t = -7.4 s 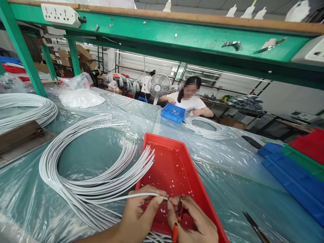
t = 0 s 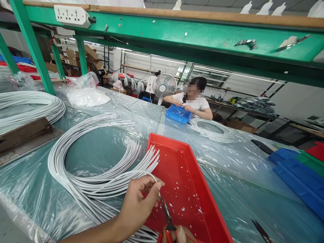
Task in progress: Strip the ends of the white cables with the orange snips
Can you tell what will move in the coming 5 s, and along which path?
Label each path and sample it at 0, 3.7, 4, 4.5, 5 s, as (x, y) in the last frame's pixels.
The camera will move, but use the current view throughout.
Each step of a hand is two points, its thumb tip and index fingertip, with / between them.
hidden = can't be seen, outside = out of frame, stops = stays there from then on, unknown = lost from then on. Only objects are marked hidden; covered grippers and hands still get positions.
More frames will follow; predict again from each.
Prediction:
orange-handled snips: hidden hidden hidden (205, 209) (208, 223)
single white cable: (151, 176) (152, 176) (153, 183) (167, 199) (179, 208)
left hand: (162, 182)/(164, 190) (161, 179)/(164, 180) (165, 187)/(171, 187) (180, 211)/(187, 209) (180, 210)/(193, 208)

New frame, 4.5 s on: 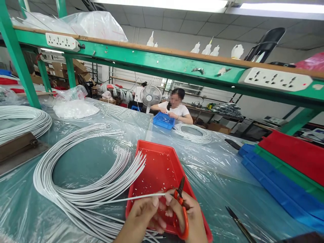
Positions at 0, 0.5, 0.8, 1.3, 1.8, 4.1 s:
orange-handled snips: (179, 198) (181, 207) (180, 203) (177, 207) (175, 203) hidden
single white cable: (151, 195) (159, 200) (158, 197) (159, 198) (158, 197) (141, 189)
left hand: (160, 202)/(167, 201) (160, 201)/(170, 198) (158, 200)/(165, 199) (157, 204)/(165, 201) (159, 199)/(167, 202) (146, 200)/(145, 200)

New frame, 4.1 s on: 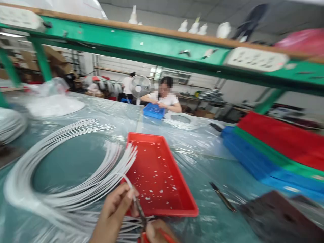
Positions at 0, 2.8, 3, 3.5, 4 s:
orange-handled snips: hidden (160, 200) (159, 204) (159, 201) (162, 190)
single white cable: (129, 184) (138, 172) (140, 171) (142, 177) (140, 177)
left hand: (134, 193)/(134, 193) (145, 177)/(141, 173) (149, 176)/(145, 176) (149, 178)/(147, 181) (147, 177)/(146, 181)

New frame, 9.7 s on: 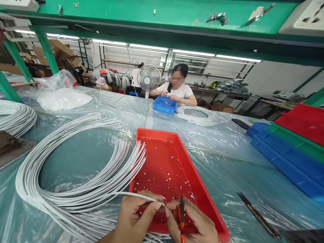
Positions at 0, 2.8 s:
orange-handled snips: (181, 220) (205, 227)
single white cable: (149, 198) (168, 210)
left hand: (158, 201)/(164, 201) (162, 211)/(170, 211)
right hand: (168, 209)/(169, 210) (180, 209)/(179, 210)

